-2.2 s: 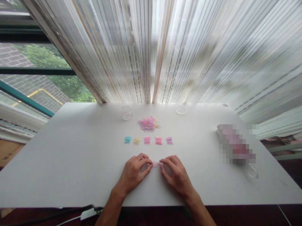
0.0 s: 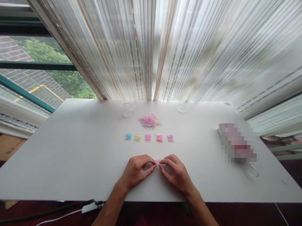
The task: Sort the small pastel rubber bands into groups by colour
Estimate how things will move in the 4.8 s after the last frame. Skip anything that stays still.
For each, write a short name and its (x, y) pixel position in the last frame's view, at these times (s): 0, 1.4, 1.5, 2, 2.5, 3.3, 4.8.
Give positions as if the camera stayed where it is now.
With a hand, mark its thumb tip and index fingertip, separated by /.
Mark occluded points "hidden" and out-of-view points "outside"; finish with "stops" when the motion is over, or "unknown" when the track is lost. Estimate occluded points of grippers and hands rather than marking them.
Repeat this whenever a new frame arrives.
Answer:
pink rubber band: hidden (156, 162) (154, 159) (147, 140) (147, 140) hidden hidden
left hand: (155, 165)/(156, 166) (153, 164)/(155, 164) (151, 160)/(153, 160) (144, 142)/(146, 140) (145, 142)/(146, 141) (147, 154)/(150, 151) (154, 166)/(156, 166)

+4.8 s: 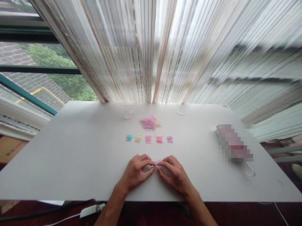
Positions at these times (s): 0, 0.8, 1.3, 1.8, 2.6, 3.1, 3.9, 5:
pink rubber band: hidden hidden hidden hidden hidden (156, 165) (148, 140) hidden
left hand: (154, 166)/(156, 167) (152, 165)/(155, 165) (154, 167)/(156, 167) (154, 167)/(156, 167) (153, 167)/(155, 167) (153, 165)/(155, 166) (145, 141)/(147, 141) (153, 163)/(155, 158)
right hand: (160, 168)/(157, 165) (161, 166)/(158, 166) (160, 167)/(158, 168) (161, 167)/(158, 168) (161, 167)/(158, 168) (161, 166)/(159, 167) (163, 164)/(161, 165) (165, 161)/(162, 161)

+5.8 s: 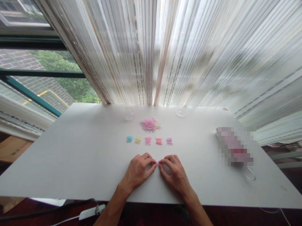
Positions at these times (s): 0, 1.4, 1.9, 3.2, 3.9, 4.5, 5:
pink rubber band: hidden hidden (157, 162) (148, 143) (148, 142) (148, 142) hidden
left hand: (155, 165)/(156, 165) (153, 163)/(155, 164) (154, 163)/(156, 163) (146, 144)/(147, 144) (145, 143)/(146, 142) (145, 143)/(146, 142) (144, 145)/(146, 146)

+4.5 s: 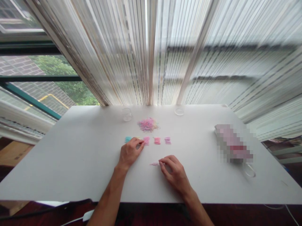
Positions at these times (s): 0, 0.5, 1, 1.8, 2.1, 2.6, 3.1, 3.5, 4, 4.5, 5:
purple rubber band: hidden hidden hidden hidden hidden hidden (158, 139) (158, 132) (151, 144) stops
left hand: (143, 143)/(144, 142) (142, 145)/(144, 146) (151, 166)/(153, 162) (150, 164)/(152, 165) (150, 164)/(151, 165) (150, 164)/(153, 163) (157, 141)/(158, 141) (157, 134)/(157, 132) (149, 145)/(149, 144) stops
right hand: (162, 163)/(159, 163) (162, 163)/(159, 163) (159, 165)/(156, 165) (159, 165)/(157, 167) (159, 165)/(157, 165) (160, 165)/(157, 165) (162, 148)/(161, 149) (159, 134)/(159, 136) (156, 144)/(154, 147) stops

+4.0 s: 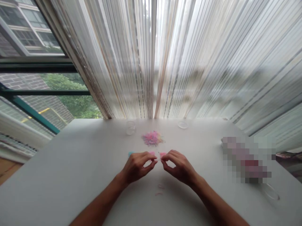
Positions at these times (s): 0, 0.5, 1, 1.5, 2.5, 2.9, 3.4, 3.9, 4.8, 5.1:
purple rubber band: (159, 160) (157, 160) (159, 160) (158, 160) (175, 153) (176, 154) hidden hidden hidden hidden
purple rubber band: hidden hidden hidden hidden (157, 159) (157, 159) (164, 163) (164, 163) (176, 156) (176, 156)
left hand: (156, 161)/(157, 160) (154, 160)/(156, 161) (154, 160)/(155, 162) (154, 160)/(155, 162) (154, 160)/(155, 161) (154, 160)/(155, 161) (160, 167)/(160, 160) (159, 165)/(160, 166) (158, 166)/(159, 168) (158, 166)/(159, 168)
right hand: (164, 160)/(163, 163) (162, 163)/(161, 161) (163, 161)/(161, 163) (162, 161)/(161, 162) (179, 153)/(178, 155) (180, 155)/(179, 158) (167, 164)/(168, 165) (167, 164)/(166, 167) (179, 156)/(178, 160) (178, 156)/(178, 160)

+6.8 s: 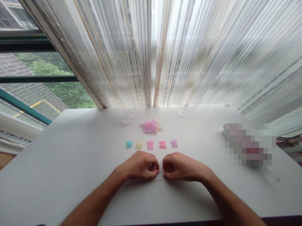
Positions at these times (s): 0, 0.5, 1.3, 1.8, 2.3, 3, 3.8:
purple rubber band: (161, 172) (161, 170) (159, 159) (159, 154) (176, 142) (175, 142) hidden
left hand: (154, 172)/(157, 173) (154, 168)/(160, 165) (155, 163)/(158, 157) (155, 154)/(155, 155) (155, 154)/(155, 156) (156, 155)/(153, 158) (156, 161)/(155, 163)
right hand: (168, 176)/(169, 175) (168, 168)/(169, 170) (164, 161)/(163, 162) (164, 155)/(163, 156) (179, 142)/(178, 144) (178, 142)/(178, 145) (181, 142)/(180, 144)

